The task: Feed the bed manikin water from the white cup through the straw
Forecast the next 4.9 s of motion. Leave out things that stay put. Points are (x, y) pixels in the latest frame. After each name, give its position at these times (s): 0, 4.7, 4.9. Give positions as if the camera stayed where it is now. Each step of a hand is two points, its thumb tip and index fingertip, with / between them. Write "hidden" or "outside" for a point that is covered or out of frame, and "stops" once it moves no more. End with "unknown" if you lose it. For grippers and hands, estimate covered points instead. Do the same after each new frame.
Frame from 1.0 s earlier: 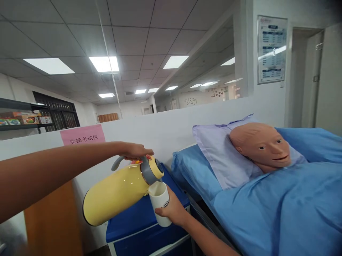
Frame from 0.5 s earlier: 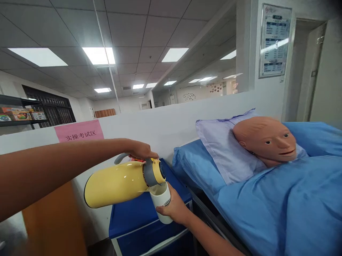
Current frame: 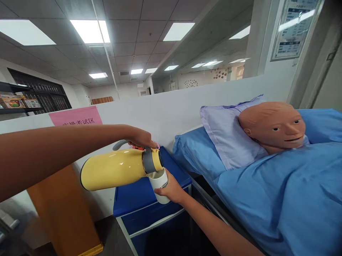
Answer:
white cup with straw: (160, 186) outside outside
yellow cloth: hidden (213, 160) (253, 150)
left hand: (160, 149)/(144, 147) (218, 160)/(207, 156) (260, 149)/(241, 144)
right hand: (154, 191)/(155, 173) (337, 160)/(319, 154) (338, 161)/(321, 153)

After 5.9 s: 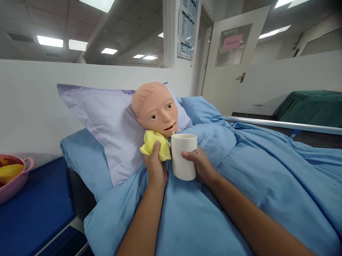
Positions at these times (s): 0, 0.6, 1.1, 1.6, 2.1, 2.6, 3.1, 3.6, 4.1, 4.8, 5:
white cup with straw: (184, 156) (185, 159) (180, 156) (182, 156) (182, 158) (184, 157) (183, 158) (188, 158) (200, 147) (198, 148) (198, 149)
yellow cloth: (155, 144) (157, 147) (154, 145) (154, 147) (154, 147) (154, 148) (155, 149) (155, 150) (178, 119) (176, 135) (176, 136)
left hand: (158, 141)/(152, 136) (162, 141)/(157, 138) (158, 140)/(154, 138) (156, 142)/(155, 140) (155, 143)/(154, 139) (155, 143)/(153, 140) (156, 144)/(154, 141) (156, 147)/(145, 145) (182, 129)/(186, 123) (179, 143)/(182, 139) (181, 146)/(186, 141)
right hand: (180, 154)/(176, 145) (181, 154)/(175, 146) (177, 151)/(171, 145) (181, 151)/(172, 146) (180, 154)/(172, 147) (183, 152)/(174, 147) (182, 153)/(173, 148) (181, 158)/(179, 143) (198, 139)/(197, 131) (193, 142)/(193, 135) (192, 142)/(192, 134)

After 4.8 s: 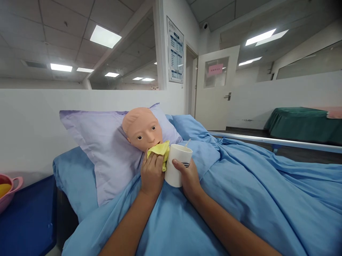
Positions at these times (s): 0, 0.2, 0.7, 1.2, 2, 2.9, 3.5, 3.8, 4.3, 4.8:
white cup with straw: (177, 165) (177, 166) (175, 166) (175, 166) (174, 167) (166, 177) stops
yellow cloth: (160, 152) (160, 154) (155, 152) (156, 151) (155, 151) (135, 163) (135, 165) (135, 165) (135, 166) (139, 171)
left hand: (163, 160)/(165, 156) (164, 163)/(167, 159) (160, 160)/(164, 153) (160, 160)/(164, 148) (160, 159)/(163, 150) (135, 168)/(127, 161) (133, 165)/(130, 162) (133, 165)/(131, 163) (132, 165)/(130, 163) (136, 166)/(136, 166)
right hand: (172, 159)/(174, 153) (171, 159)/(174, 151) (169, 160)/(172, 153) (169, 162)/(172, 152) (168, 162)/(171, 152) (160, 180)/(158, 168) (163, 168)/(159, 167) (161, 169)/(158, 168) (160, 174)/(158, 170) (160, 174)/(159, 170)

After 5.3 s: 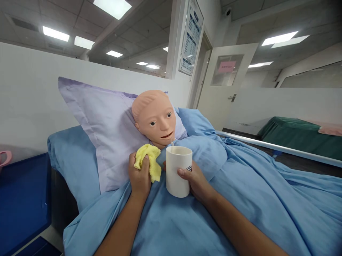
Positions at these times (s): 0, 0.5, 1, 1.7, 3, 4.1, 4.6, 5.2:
white cup with straw: (178, 171) (179, 171) (179, 171) (192, 166) (189, 166) stops
yellow cloth: (148, 161) (148, 161) (148, 161) (154, 137) (165, 148) (159, 150) (167, 139) (163, 146)
left hand: (146, 154)/(144, 154) (147, 154)/(144, 154) (147, 155)/(144, 155) (159, 144)/(148, 135) (167, 155)/(172, 148) (158, 160)/(167, 152) (174, 148)/(176, 143) (164, 156)/(174, 147)
right hand: (176, 169)/(170, 161) (175, 169)/(170, 162) (177, 168)/(169, 161) (188, 160)/(185, 151) (187, 158)/(183, 147) (184, 159)/(180, 149) stops

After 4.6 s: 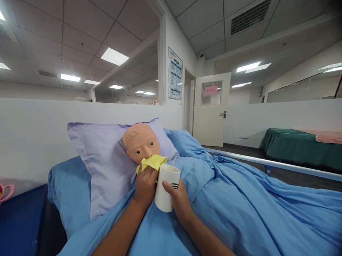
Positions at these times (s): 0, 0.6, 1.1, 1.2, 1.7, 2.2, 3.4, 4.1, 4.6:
white cup with straw: (167, 187) (167, 188) (167, 187) (167, 187) (167, 188) (167, 191) outside (4, 221) outside
yellow cloth: (152, 164) (147, 170) (151, 168) (150, 170) (152, 168) (104, 221) outside outside outside
left hand: (158, 171)/(160, 167) (149, 179)/(156, 170) (155, 178)/(160, 169) (152, 180)/(158, 170) (156, 177)/(160, 170) (91, 225)/(98, 206) outside outside outside
right hand: (163, 179)/(163, 171) (161, 181)/(163, 170) (162, 181)/(163, 170) (161, 182)/(163, 170) (162, 181)/(163, 170) (164, 184)/(160, 180) outside/(11, 214) outside/(18, 205) outside/(14, 205)

